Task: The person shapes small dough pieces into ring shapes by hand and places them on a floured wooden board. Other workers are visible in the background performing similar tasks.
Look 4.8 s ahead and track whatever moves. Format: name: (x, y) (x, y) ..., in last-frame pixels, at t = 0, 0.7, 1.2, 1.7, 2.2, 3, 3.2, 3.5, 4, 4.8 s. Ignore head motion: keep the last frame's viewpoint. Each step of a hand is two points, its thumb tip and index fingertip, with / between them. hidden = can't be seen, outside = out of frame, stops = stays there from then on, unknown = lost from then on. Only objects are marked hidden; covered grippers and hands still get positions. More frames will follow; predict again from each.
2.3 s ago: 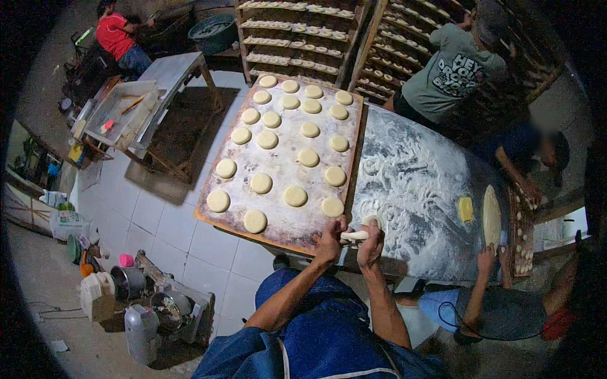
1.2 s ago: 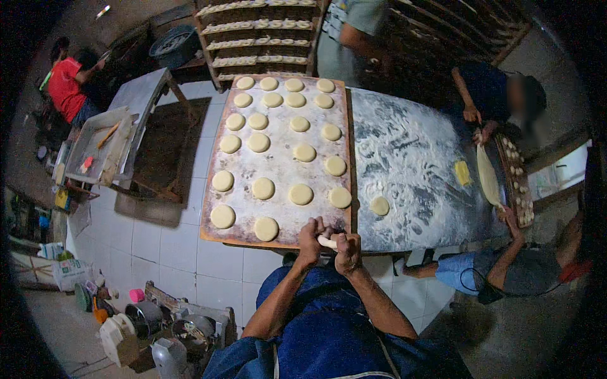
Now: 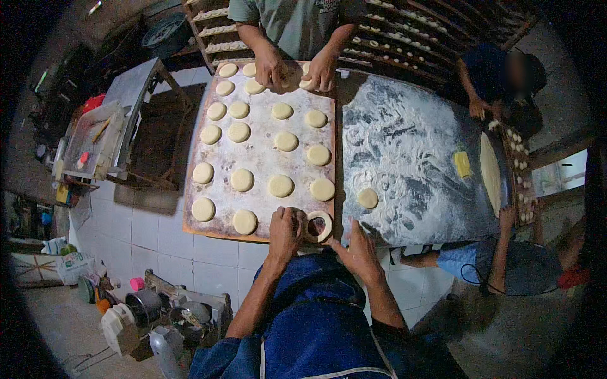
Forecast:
round pale dough piece: (322, 189) (315, 194) (375, 180) (383, 191) (362, 205) (328, 214) (317, 217) (313, 219) (314, 223) (318, 185)
round pale dough piece: (281, 186) (274, 184) (344, 179) (365, 172) stops
left hand: (303, 221)/(295, 213) (277, 188)/(270, 176) (354, 176)/(342, 175) (385, 192)/(381, 187) (344, 202)/(342, 192) (323, 198)/(323, 205) (303, 195)/(310, 207) (301, 202)/(302, 214) (303, 207)/(305, 216) (310, 181)/(302, 170)
right hand: (334, 241)/(354, 219) (313, 201)/(315, 189) (377, 182)/(384, 176) (387, 199)/(398, 178) (390, 187)/(368, 197) (335, 203)/(328, 213) (323, 209)/(322, 211) (315, 215)/(316, 225) (319, 214)/(318, 226) (365, 202)/(371, 193)

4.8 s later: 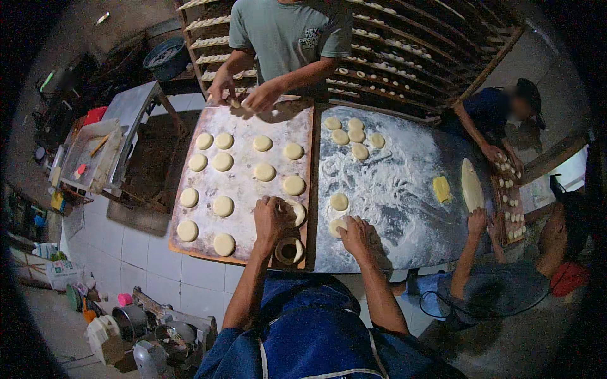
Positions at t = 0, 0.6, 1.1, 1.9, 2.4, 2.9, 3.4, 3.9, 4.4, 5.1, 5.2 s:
round pale dough piece: (339, 226) (348, 219) (354, 229) (320, 234) (292, 244) (271, 249) (258, 247) (253, 246) stops
round pale dough piece: (224, 244) (224, 244) (224, 244) (224, 244) (224, 244) (224, 244) (224, 244) (224, 244) (222, 245) (348, 215) (347, 216)
round pale dough piece: (223, 206) (223, 206) (223, 206) (223, 206) (223, 206) (223, 206) (223, 206) (223, 206) (222, 209) (367, 235) (364, 235)
left hand: (286, 210)/(278, 200) (348, 221)/(345, 221) (354, 233)/(348, 219) (313, 222)/(314, 228) (282, 226)/(288, 234) (256, 233)/(262, 243) (234, 232)/(242, 241) (250, 239)/(241, 234) (234, 245)/(222, 244) (348, 234)/(342, 221) (353, 237)/(347, 230)
right hand: (340, 230)/(347, 221) (348, 230)/(355, 216) (356, 219)/(351, 209) (331, 220)/(325, 231) (295, 230)/(291, 241) (272, 247)/(275, 243) (256, 253)/(262, 245) (261, 233)/(266, 218) (227, 212)/(225, 202) (368, 237)/(374, 230) (364, 238)/(372, 232)

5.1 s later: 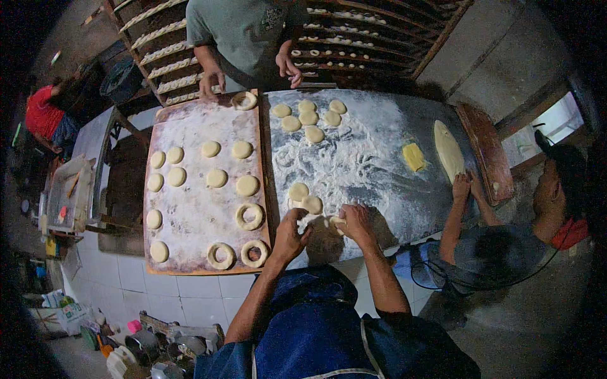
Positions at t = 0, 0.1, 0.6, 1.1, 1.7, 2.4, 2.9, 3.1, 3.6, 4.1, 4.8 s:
round pale dough piece: (337, 222) (333, 222) (305, 227) (286, 246) (253, 249) (239, 269) (233, 262) (230, 260) (216, 245) (220, 222) (217, 224)
left hand: (313, 226)/(304, 213) (318, 228)/(313, 222) (306, 228)/(307, 224) (283, 249)/(276, 224) (234, 237)/(244, 244) (218, 249)/(231, 257) (212, 238)/(231, 251) (207, 240)/(223, 251) (198, 230)/(209, 239) (215, 218)/(208, 214) (307, 214)/(307, 211)
right hand: (339, 223)/(343, 215) (334, 225)/(341, 217) (310, 233)/(314, 213) (298, 245)/(284, 221) (257, 233)/(256, 239) (238, 263)/(240, 261) (227, 255)/(240, 263) (231, 249)/(240, 260) (219, 241)/(228, 241) (315, 213)/(322, 197) (313, 215)/(314, 197)

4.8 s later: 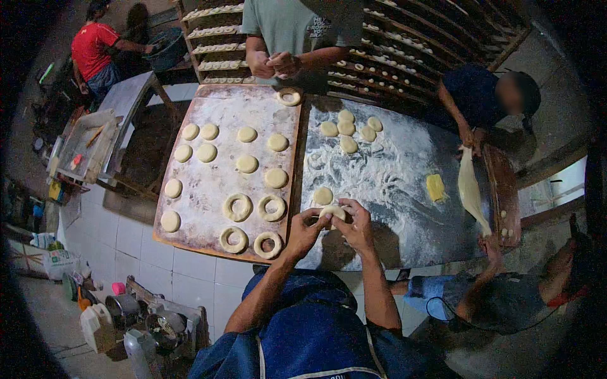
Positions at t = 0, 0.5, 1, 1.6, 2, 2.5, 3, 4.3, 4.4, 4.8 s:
round pale dough piece: (332, 212) (321, 222) (310, 227) (297, 234) (272, 238) (234, 244) (204, 235) stops
round pale dough piece: (170, 221) (170, 221) (170, 221) (170, 221) (170, 221) (170, 221) (170, 221) (293, 221) (303, 221) (329, 214)
round pale dough piece: (173, 188) (173, 188) (173, 188) (173, 188) (173, 188) (173, 188) (173, 188) (342, 223) (341, 222) (349, 225)
left hand: (329, 217)/(329, 215) (316, 224)/(310, 210) (305, 222)/(301, 220) (276, 215)/(287, 224) (246, 218)/(262, 228) (213, 225)/(228, 235) (187, 227)/(188, 230) (281, 228)/(272, 214) (295, 228)/(288, 213) (345, 230)/(343, 224)
right hand: (334, 219)/(338, 203) (323, 231)/(322, 206) (317, 212)/(307, 220) (301, 220)/(294, 233) (280, 228)/(280, 228) (229, 241)/(237, 242) (211, 244)/(220, 213) (334, 223)/(340, 216) (339, 223)/(345, 217) (349, 229)/(356, 223)

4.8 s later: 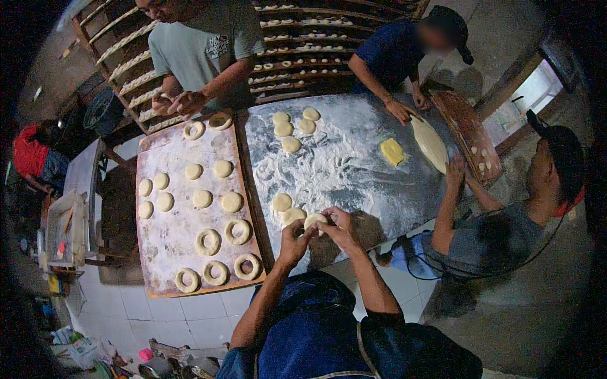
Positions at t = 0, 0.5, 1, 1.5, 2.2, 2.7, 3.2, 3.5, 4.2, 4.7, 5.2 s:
round pale dough piece: (293, 217) (293, 217) (293, 217) (293, 217) (293, 217) (293, 217) (293, 217) (293, 217) (294, 220) (297, 224) (275, 235)
round pale dough piece: (316, 221) (305, 233) (291, 242) (268, 248) (232, 266) (199, 274) (178, 251) stops
left hand: (313, 227)/(310, 222) (294, 228)/(294, 222) (272, 234)/(272, 230) (243, 237)/(257, 240) (211, 251)/(224, 254) (189, 261)/(200, 265) (167, 249)/(165, 248) (175, 247)/(172, 246) (293, 223)/(292, 220) (295, 235)/(289, 221) (272, 225)/(267, 230)
right hand: (318, 225)/(323, 216) (309, 239)/(306, 214) (300, 222)/(288, 228) (274, 231)/(274, 243) (229, 258)/(238, 266) (189, 270)/(203, 274) (208, 266)/(205, 233) (294, 226)/(300, 208) (296, 229)/(307, 207) (307, 222)/(294, 204) (275, 217)/(281, 231)

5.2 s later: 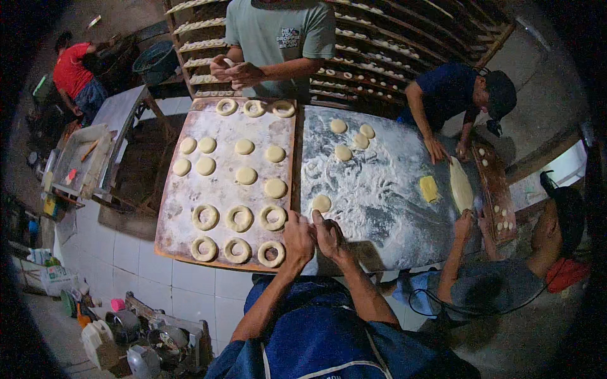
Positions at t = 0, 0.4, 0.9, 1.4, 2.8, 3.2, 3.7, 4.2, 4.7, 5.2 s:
round pale dough piece: (322, 203) (322, 203) (322, 203) (322, 203) (322, 203) (322, 203) (323, 201) (324, 223) (320, 235) (297, 240)
round pale dough piece: (311, 232) (294, 235) (251, 244) (226, 248) (174, 241) stops
left hand: (312, 222)/(304, 225) (281, 221)/(285, 228) (234, 227)/(243, 236) (211, 233)/(216, 239) (155, 236)/(160, 239) (169, 238)/(166, 239) (256, 220)/(253, 213) (322, 225)/(320, 222) (317, 241)/(309, 229) (283, 228)/(289, 234)
right hand: (316, 215)/(314, 230) (304, 218)/(301, 233) (243, 236)/(254, 244) (214, 239)/(229, 250) (185, 250)/(184, 221) (297, 220)/(305, 205) (324, 205)/(332, 201) (326, 229)/(341, 209) (329, 215)/(320, 222) (306, 224)/(295, 241)

